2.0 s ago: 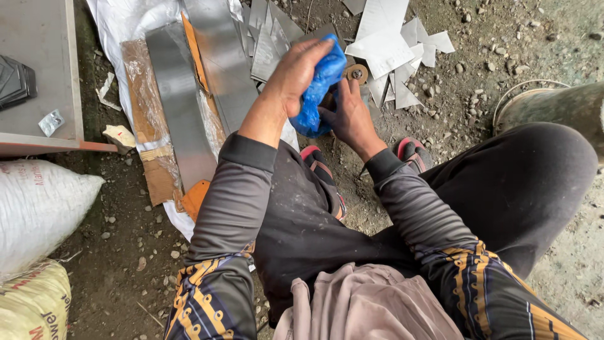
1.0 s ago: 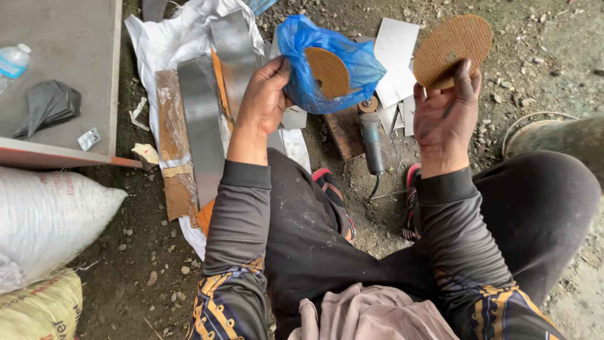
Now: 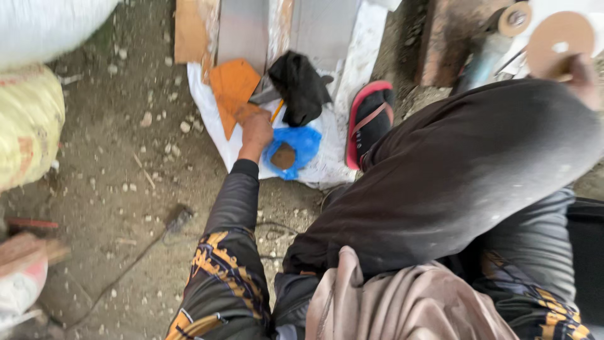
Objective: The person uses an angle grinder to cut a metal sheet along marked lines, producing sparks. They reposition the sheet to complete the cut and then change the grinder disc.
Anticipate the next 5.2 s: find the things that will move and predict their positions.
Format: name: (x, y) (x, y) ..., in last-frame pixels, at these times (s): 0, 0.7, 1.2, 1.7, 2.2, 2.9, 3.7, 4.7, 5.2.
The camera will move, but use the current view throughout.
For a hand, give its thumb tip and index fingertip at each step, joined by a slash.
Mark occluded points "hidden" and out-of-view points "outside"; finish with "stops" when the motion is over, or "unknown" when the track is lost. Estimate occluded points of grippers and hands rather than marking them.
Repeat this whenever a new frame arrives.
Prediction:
large brown cutting disc: (561, 45) (486, 79) stops
teal angle grinder: (486, 59) (539, 77) (517, 95) outside outside outside outside outside outside
black cloth: (299, 87) (302, 50) outside (551, 77) (531, 105) (576, 129) (572, 153) (538, 136) hidden
small worn cutting disc: (515, 19) (515, 19) (529, 43) outside outside outside hidden hidden outside
metal grinder lock nut: (517, 18) (517, 18) (531, 43) outside hidden hidden hidden hidden outside
left hand: (269, 120)/(271, 119) (251, 28)/(266, 11) outside (559, 112)/(535, 47) (541, 105)/(569, 120) (572, 130)/outside (580, 183)/outside (584, 82)/(597, 53) (297, 46)/(287, 38)
right hand: (570, 79)/(591, 68) (475, 80)/(484, 84) (462, 79)/(455, 87) (577, 79)/outside outside outside (601, 155)/(559, 133) outside outside

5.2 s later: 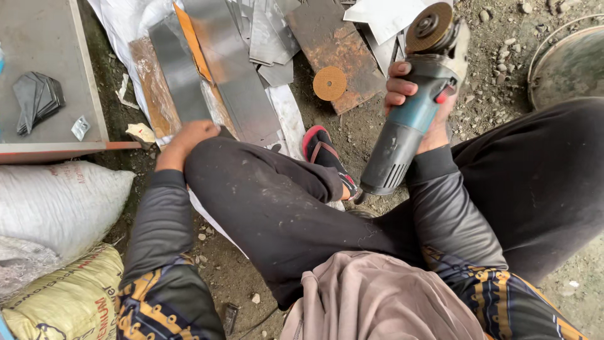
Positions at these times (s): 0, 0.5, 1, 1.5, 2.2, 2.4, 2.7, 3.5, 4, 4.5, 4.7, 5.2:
large brown cutting disc: (329, 83) (329, 83) (329, 83) (329, 83) (329, 83) (329, 83) (329, 83) (329, 83) (329, 83) (329, 83) (340, 21) outside
teal angle grinder: (412, 113) (385, 135) (377, 146) (378, 148) (374, 146) (373, 147) (377, 139) (366, 128) (390, 79) (402, 65) (408, 69) (415, 81)
small worn cutting disc: (429, 26) (377, 59) (383, 65) (383, 70) (377, 69) (367, 67) (355, 62) (320, 92) (288, 140) hidden hidden hidden
metal grinder lock nut: (427, 25) (376, 58) (372, 59) (371, 64) (361, 64) (359, 93) hidden hidden hidden hidden hidden hidden
left hand: (219, 135)/(214, 134) (198, 125)/(195, 122) (378, 71)/(382, 38) (343, 75)/(352, 46) (343, 71)/(357, 49) (342, 69)/(354, 58) (363, 74)/(355, 41) (310, 82)/(316, 89) (290, 133)/(282, 135) (309, 91)/(301, 97) (327, 74)/(318, 85) (305, 9)/(303, 15)
right hand: (446, 64)/(414, 65) (408, 82)/(372, 84) (406, 113)/(367, 98) (395, 103)/(367, 107) (396, 94)/(361, 111) (394, 96)/(359, 103) (400, 82)/(374, 74) (408, 59)/(356, 71) (427, 24)/(375, 43) (443, 19)/(392, 38) (443, 22)/(397, 39) (438, 30)/(397, 47)

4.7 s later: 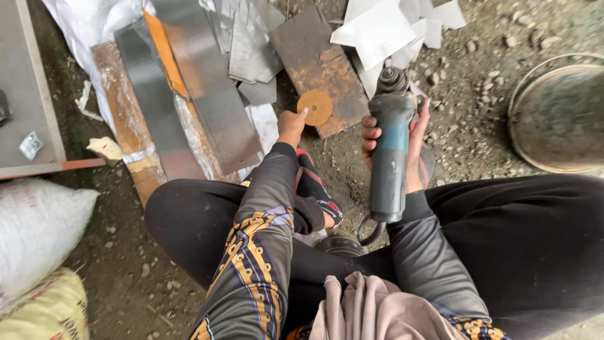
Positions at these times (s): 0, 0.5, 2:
large brown cutting disc: (314, 108) hidden (308, 324)
teal angle grinder: (391, 144) (397, 166) (363, 232)
left hand: (305, 107)/(295, 116) (277, 66)/(275, 70) (308, 143)/(302, 148)
right hand: (431, 98)/(380, 109) (425, 113)/(379, 129) (374, 155)/(319, 175)

